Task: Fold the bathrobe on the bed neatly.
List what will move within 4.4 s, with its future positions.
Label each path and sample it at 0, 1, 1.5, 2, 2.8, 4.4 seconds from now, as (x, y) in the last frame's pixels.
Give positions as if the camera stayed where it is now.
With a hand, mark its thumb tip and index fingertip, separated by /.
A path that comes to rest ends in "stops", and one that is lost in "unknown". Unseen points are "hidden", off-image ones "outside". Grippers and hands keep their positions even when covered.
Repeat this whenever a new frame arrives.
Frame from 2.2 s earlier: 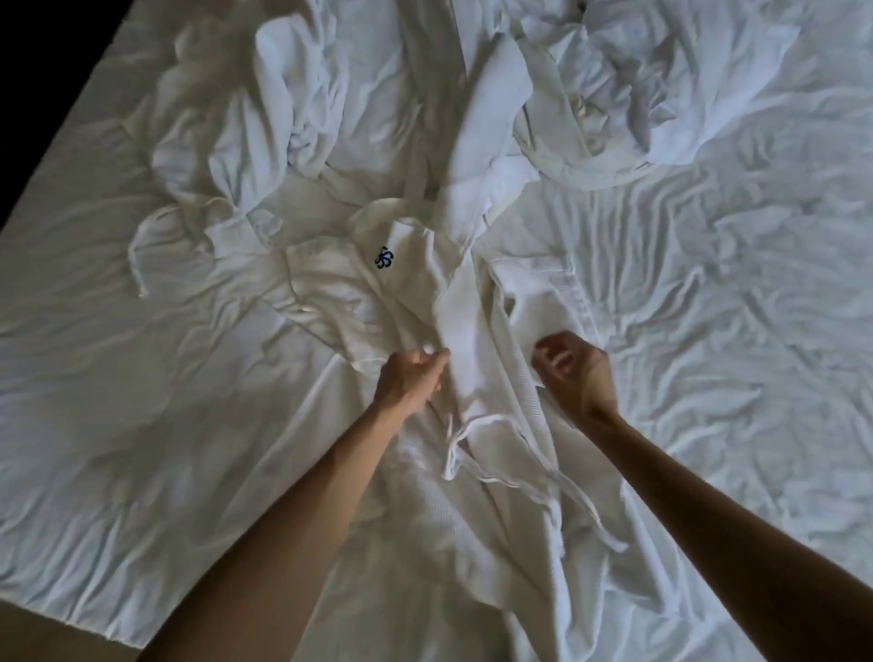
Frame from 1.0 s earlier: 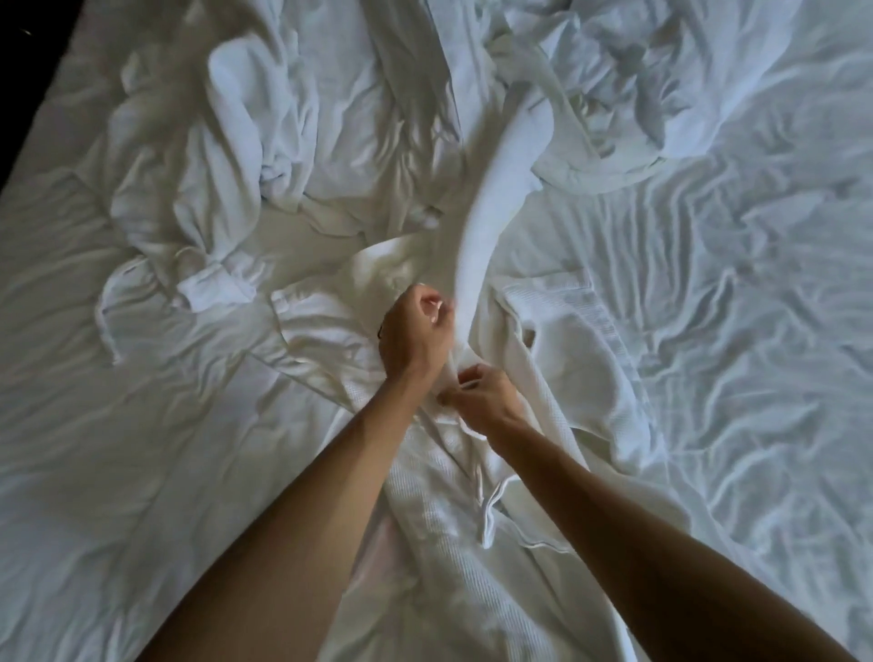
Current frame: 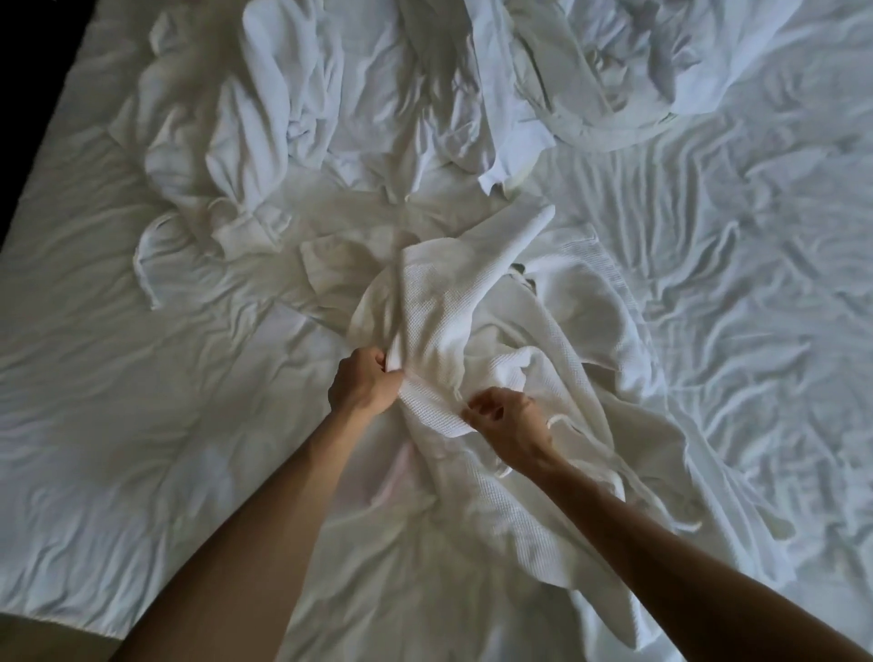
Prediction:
white bathrobe with blue logo: (498, 403) (544, 428) (590, 438) (559, 424) (534, 393) hidden
left hand: (398, 374)/(389, 379) (559, 340)/(568, 289) (603, 288)/(609, 277) (496, 365)/(499, 345) (495, 352)/(448, 327) outside
right hand: (462, 410)/(468, 409) (640, 357)/(635, 364) (640, 302)/(642, 290) (628, 383)/(596, 376) (591, 268)/(631, 222) unknown

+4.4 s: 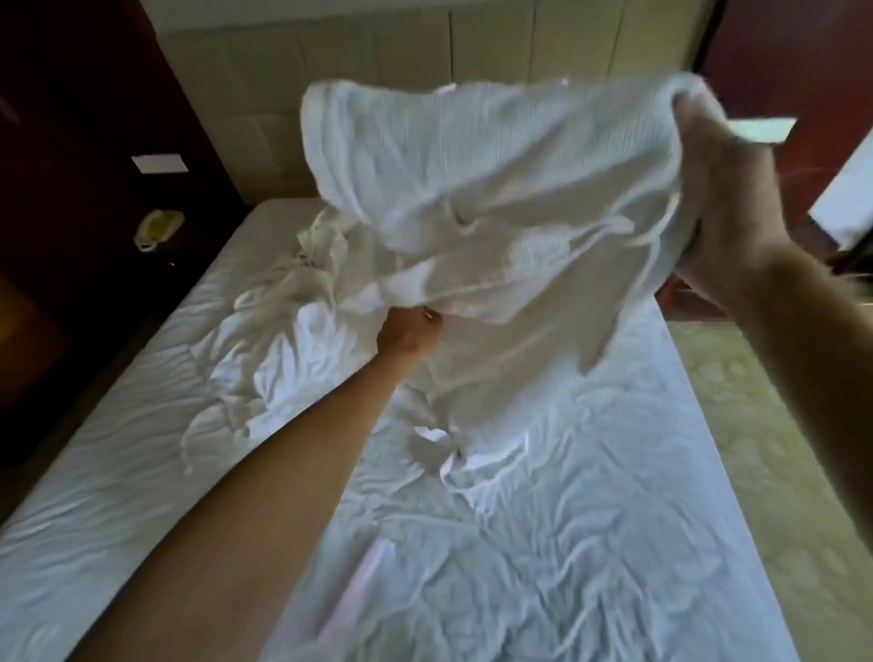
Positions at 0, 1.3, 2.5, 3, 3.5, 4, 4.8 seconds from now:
white bathrobe with blue logo: (511, 259) (592, 495) (579, 517) (603, 530) (590, 425) (554, 506) (560, 511)
left hand: (436, 315)/(434, 324) (546, 425)/(553, 431) (541, 449)/(536, 443) (523, 447)/(528, 435) (463, 317)/(445, 321) (432, 530)/(411, 529) (486, 555)/(489, 554)
right hand: (689, 118)/(646, 120) (608, 488)/(615, 475) (649, 596)/(626, 579) (717, 554)/(708, 533) (844, 389)/(814, 373) (716, 528)/(708, 542) (649, 569)/(654, 554)

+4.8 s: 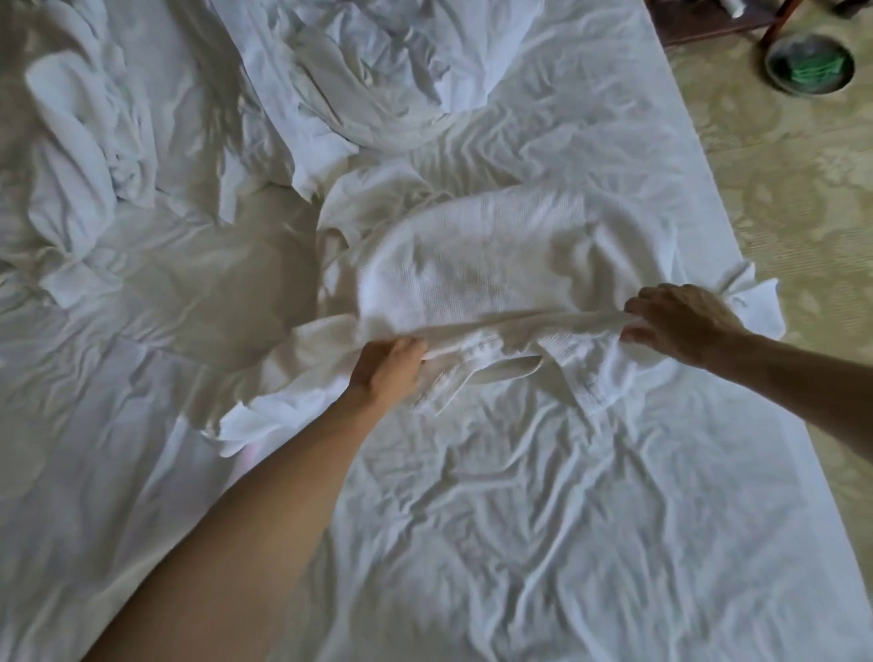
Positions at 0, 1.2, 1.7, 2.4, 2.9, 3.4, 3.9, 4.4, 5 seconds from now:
white bathrobe with blue logo: (498, 293) hidden hidden hidden hidden (516, 144) (485, 294) (480, 312) (470, 339)

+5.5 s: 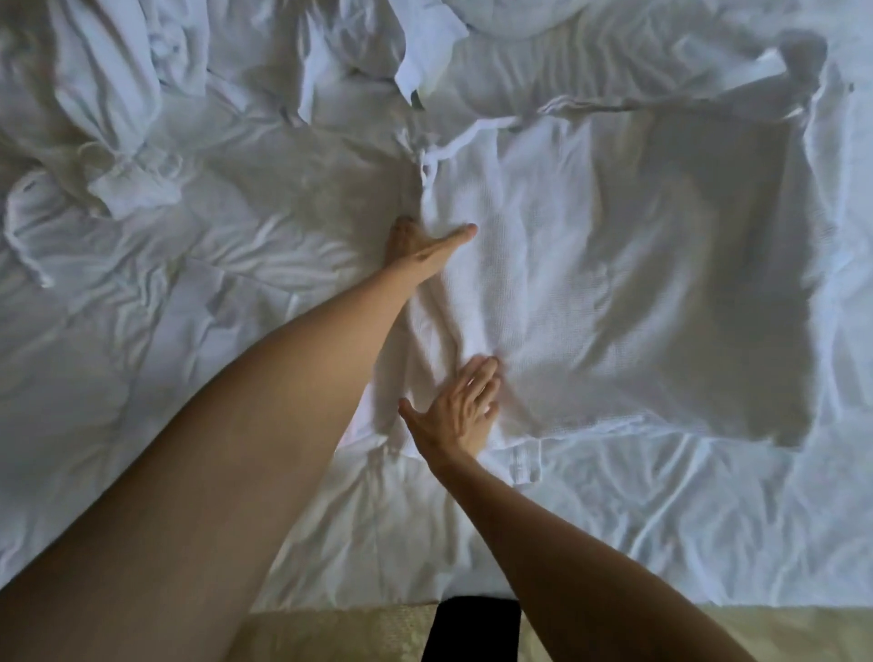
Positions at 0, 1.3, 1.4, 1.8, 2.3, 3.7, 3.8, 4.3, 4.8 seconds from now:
white bathrobe with blue logo: (614, 280) (733, 295) (736, 299) (754, 300) (721, 298) (751, 383) (764, 381) (736, 375) (636, 370)
left hand: (475, 224)/(408, 229) (848, 153)/(759, 147) (866, 167)/(779, 150) (843, 163)/(756, 159) (703, 128)/(610, 135) (712, 453)/(709, 445) (730, 445)/(730, 437) (738, 366)/(671, 353) (637, 377)/(586, 370)
right hand: (402, 396)/(487, 359) (830, 395)/(807, 383) (855, 391)/(827, 383) outside (776, 123)/(802, 93) outside outside outside/(841, 381) (769, 353)/(715, 379)

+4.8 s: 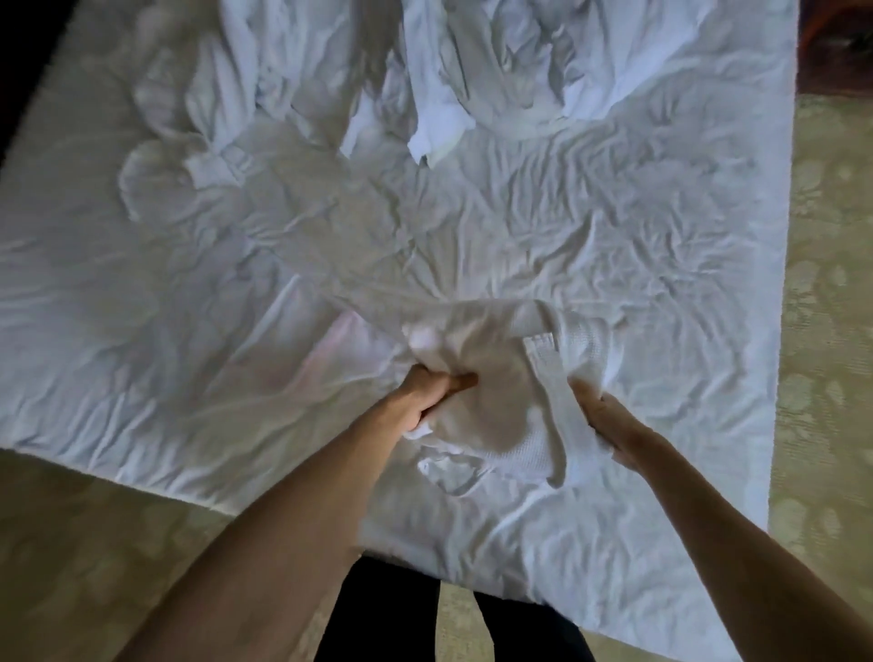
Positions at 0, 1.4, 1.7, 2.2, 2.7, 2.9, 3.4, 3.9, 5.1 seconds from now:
white bathrobe with blue logo: (511, 389) outside (15, 343) outside stops
white bathrobe with red logo: (205, 89) (205, 89) (205, 89) (205, 89) (205, 89) (205, 89) (205, 89) (165, 15) outside
left hand: (484, 378)/(462, 371) outside outside outside outside (42, 225)/(49, 203) (170, 152)/(171, 118) (71, 65)/(63, 66) unknown
right hand: (560, 377)/(549, 401) outside outside outside outside/(7, 214) (74, 205)/(89, 200) (182, 179)/(207, 152) (112, 42)/(125, 50) unknown

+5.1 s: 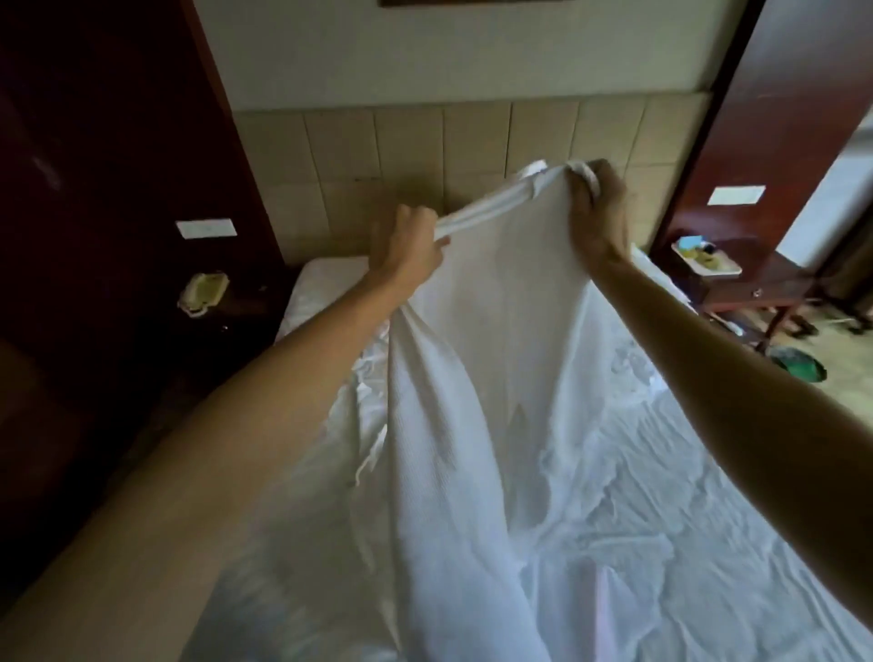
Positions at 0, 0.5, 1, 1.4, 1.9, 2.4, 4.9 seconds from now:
white bathrobe with red logo: (477, 396) (480, 578) (464, 572) (462, 570) (464, 570) (459, 570) (458, 192)
left hand: (444, 239)/(429, 229) (460, 571)/(458, 546) (429, 625)/(436, 596) (409, 577)/(378, 554) (490, 610)/(486, 613) (375, 547)/(367, 543) unknown
right hand: (576, 172)/(566, 185) (576, 513)/(580, 532) (540, 578)/(542, 577) (478, 559)/(490, 540) (477, 566)/(481, 537) (431, 521)/(437, 502) (680, 138)/(667, 166)

